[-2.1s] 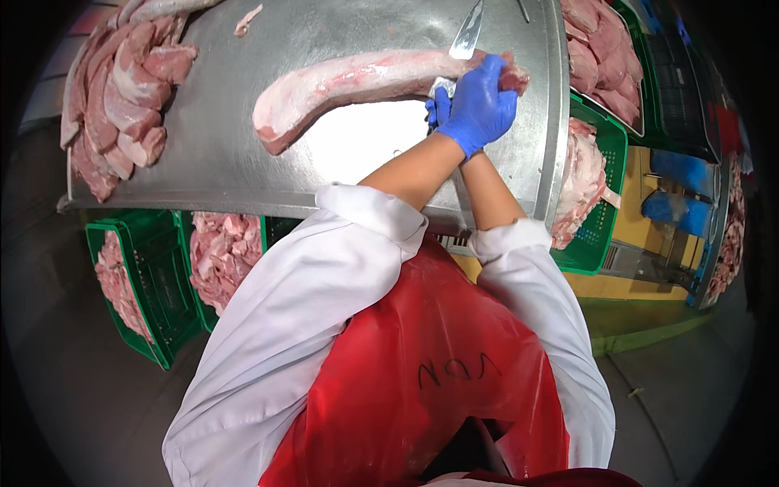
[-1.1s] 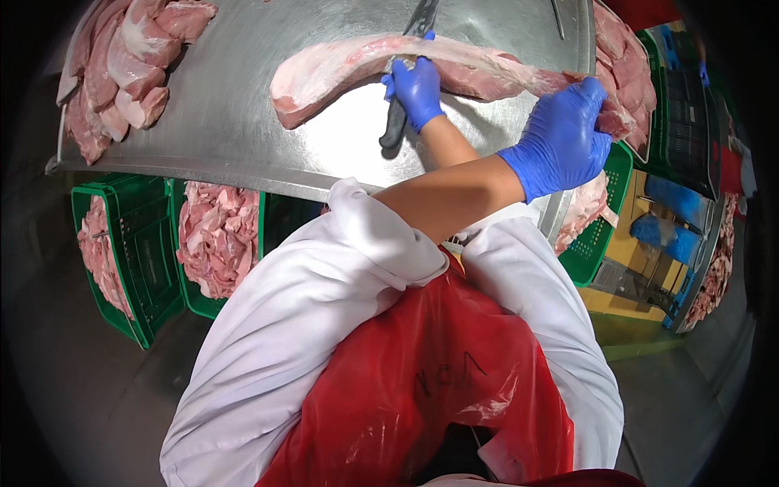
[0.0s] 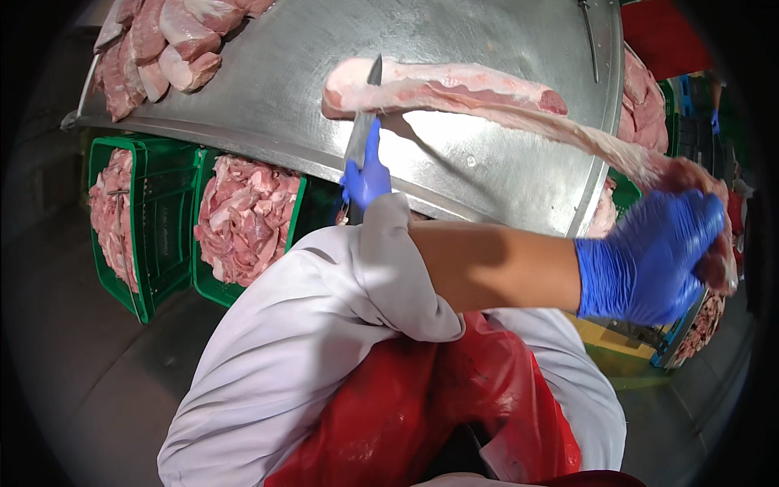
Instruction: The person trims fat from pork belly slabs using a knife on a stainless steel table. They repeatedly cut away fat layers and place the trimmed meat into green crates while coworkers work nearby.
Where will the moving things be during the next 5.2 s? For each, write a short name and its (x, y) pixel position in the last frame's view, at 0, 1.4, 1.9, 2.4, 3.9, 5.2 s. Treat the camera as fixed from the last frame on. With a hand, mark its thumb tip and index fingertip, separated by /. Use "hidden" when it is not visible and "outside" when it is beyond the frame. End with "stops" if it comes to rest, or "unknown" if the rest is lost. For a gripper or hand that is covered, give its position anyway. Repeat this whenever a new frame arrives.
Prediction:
large knife with black handle: (363, 131) (438, 212) (462, 184) (414, 139) (669, 241) (632, 185)
long pork loin: (438, 88) (447, 95) (447, 95) (447, 95) (472, 93) (453, 86)
long ragged strip of pork fat: (572, 131) (522, 136) (487, 147) (497, 154) (630, 224) hidden
left hand: (637, 260)/(636, 246) (433, 72)/(442, 51) (379, 149)/(380, 129) (410, 151)/(403, 141) (475, 145)/(480, 111) (543, 111)/(532, 97)
right hand: (353, 142)/(368, 120) (479, 249)/(466, 203) (486, 213)/(476, 175) (447, 172)/(422, 136) (677, 237)/(694, 212) (623, 188)/(644, 185)

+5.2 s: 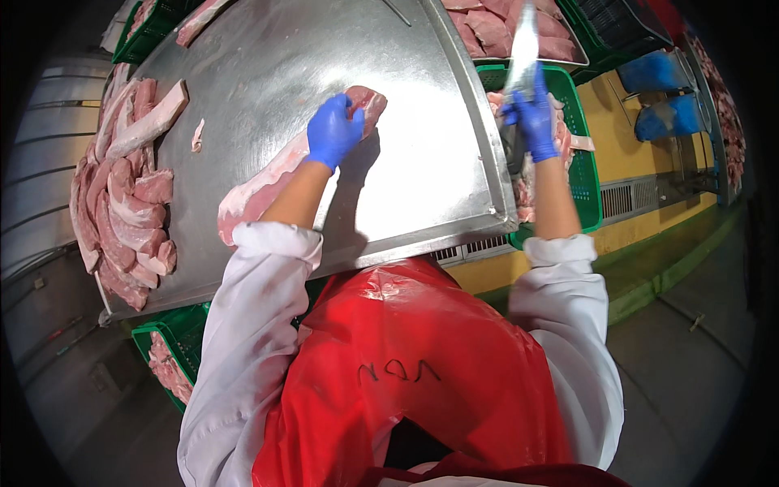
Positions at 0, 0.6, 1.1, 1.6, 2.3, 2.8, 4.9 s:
large knife with black handle: (521, 79) (390, 94) (362, 125) (348, 153) (329, 169) (307, 183) (226, 278)
long pork loin: (292, 164) (336, 148) (323, 154) (312, 156) (304, 155) (294, 159) (292, 158)
thin strip of fat and membrane: hidden hidden (361, 90) (352, 88) (332, 98) (312, 109) hidden
left hand: (367, 112)/(354, 109) (360, 95)/(353, 100) (368, 87)/(355, 94) (358, 75)/(356, 79) (355, 65)/(357, 72) (341, 52)/(337, 60) unknown
right hand: (512, 92)/(535, 66) (380, 110)/(396, 76) (361, 138)/(371, 98) (350, 163)/(359, 122) (324, 173)/(335, 133) (307, 184)/(313, 145) (234, 288)/(217, 256)

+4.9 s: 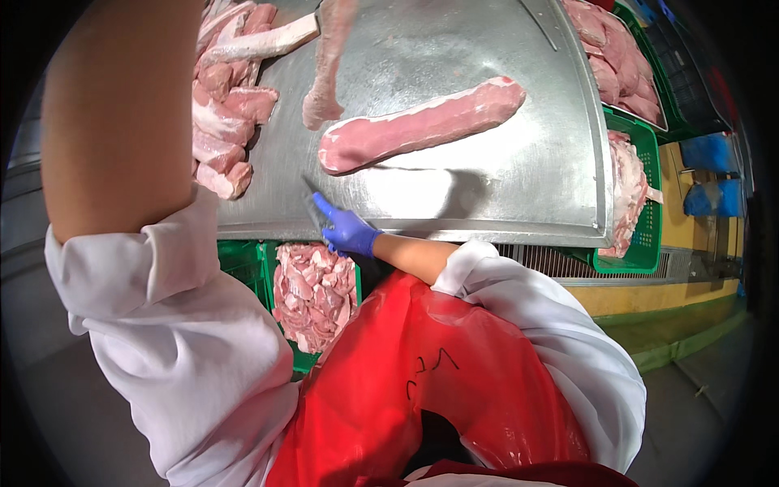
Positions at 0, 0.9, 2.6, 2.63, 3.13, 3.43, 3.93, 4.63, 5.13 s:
large knife with black handle: (321, 213) (484, 200) (626, 258) (627, 264) (629, 251) (630, 254) (621, 281) (513, 93) (527, 90)
long pork loin: (420, 127) (420, 127) (420, 127) (420, 127) (420, 127) (420, 127) (420, 127) (434, 123) (449, 157)
thin strip of fat and membrane: hidden (500, 157) (561, 149) (560, 150) (645, 115) (696, 149) (654, 152) hidden hidden
right hand: (327, 226)/(317, 187) (517, 226)/(498, 192) (613, 276)/(634, 260) (612, 282)/(633, 267) (614, 268)/(634, 254) (616, 270)/(635, 258) (606, 295)/(626, 286) (509, 107)/(520, 92) (521, 98)/(537, 77)

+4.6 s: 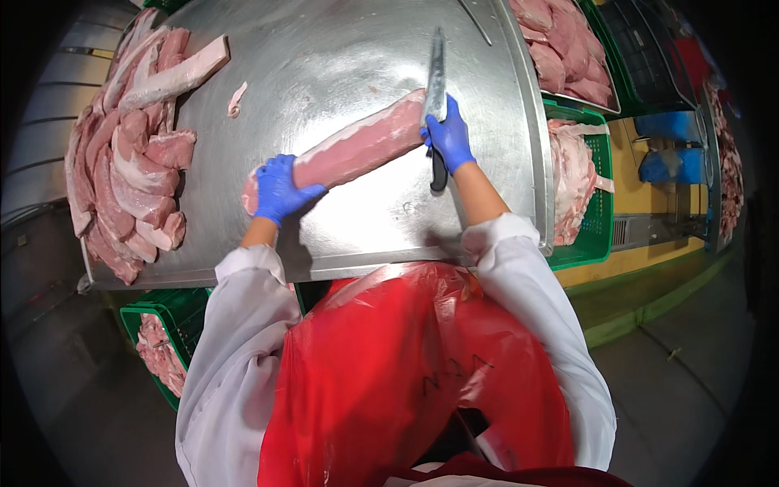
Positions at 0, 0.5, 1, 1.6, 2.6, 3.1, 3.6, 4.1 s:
large knife with black handle: (436, 103) (452, 96) (427, 176) (431, 110) (423, 146) (413, 186) (387, 164) (377, 237)
long pork loin: (353, 149) (371, 184) (362, 187) (378, 170) (376, 172) (372, 176) (354, 199) (311, 236)
thin pink strip of silverskin: hidden hidden hidden hidden (404, 86) (398, 92) (389, 115) (344, 153)
left hand: (320, 192)/(294, 165) (311, 202)/(302, 186) (290, 171)/(280, 158) (376, 97)/(371, 102) (412, 69)/(409, 74) (414, 55)/(416, 62) (420, 59)/(418, 69) (385, 61)/(386, 76)
right hand: (432, 121)/(445, 100) (446, 108)/(465, 79) (432, 193)/(437, 151) (427, 128)/(439, 92) (416, 147)/(413, 109) (419, 202)/(415, 160) (384, 179)/(386, 139) (378, 236)/(376, 194)

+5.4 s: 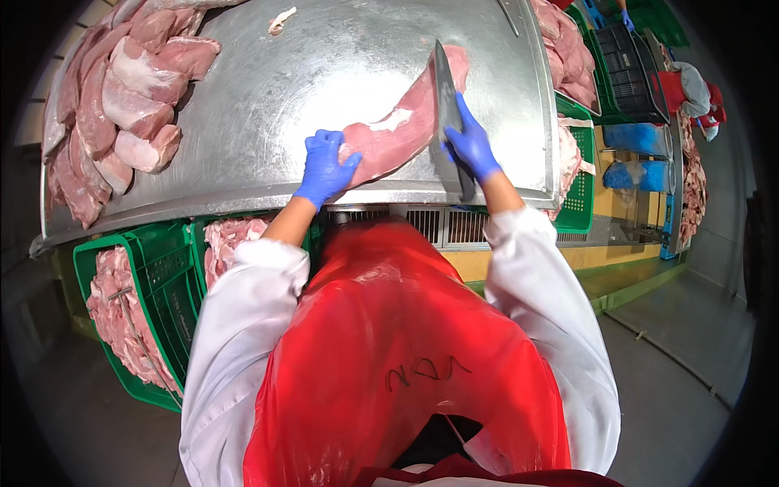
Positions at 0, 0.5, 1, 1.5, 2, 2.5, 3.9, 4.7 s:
large knife with black handle: (448, 112) (440, 79) (424, 91) (407, 149) (390, 180) (371, 141) (370, 161) (415, 129)
long pork loin: (402, 128) (398, 123) (392, 124) (402, 116) (404, 116) (402, 107) (406, 99) (415, 83)
short strip of pink pork trimming: hidden hidden hidden (391, 91) (360, 100) (327, 94) (186, 326) hidden
left hand: (357, 162)/(341, 141) (395, 100)/(382, 108) (394, 102)/(385, 105) (396, 86)/(395, 91) (361, 80)/(363, 81) (299, 67)/(299, 68) (135, 369)/(132, 357) (361, 117)/(336, 102)
right hand: (452, 135)/(462, 100) (441, 90)/(446, 58) (422, 102)/(430, 73) (411, 159)/(412, 122) (394, 181)/(387, 141) (367, 145)/(335, 115) (404, 176)/(376, 147) (430, 159)/(419, 117)

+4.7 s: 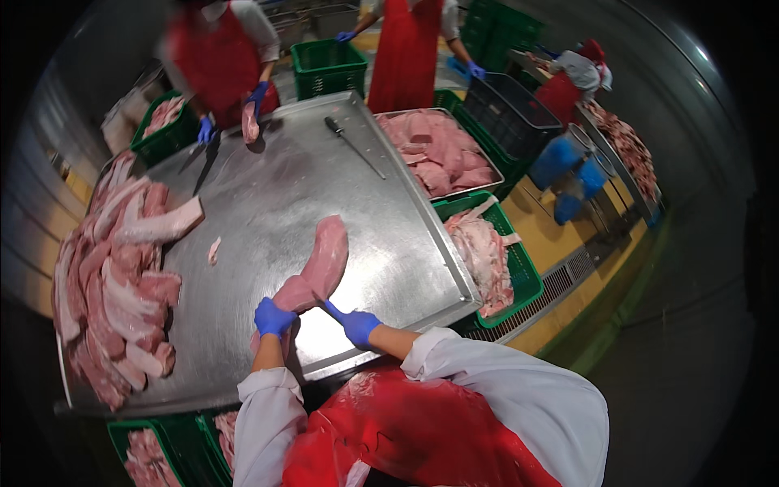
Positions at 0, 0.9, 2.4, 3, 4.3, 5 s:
large knife with black handle: (331, 309) (481, 293) (510, 322) (501, 298) (389, 284) (363, 308)
trimmed pork loin half: hidden (299, 275) (299, 275) (331, 254) hidden hidden
left hand: (293, 313)/(273, 306) (382, 249)/(382, 238) (339, 223)/(315, 199) (344, 252)/(340, 241) (152, 297)/(136, 309) (132, 297)/(142, 302)
right hand: (353, 326)/(329, 299) (483, 323)/(491, 294) (510, 345)/(521, 322) (506, 324)/(514, 297) (401, 307)/(397, 276) (383, 338)/(382, 303)

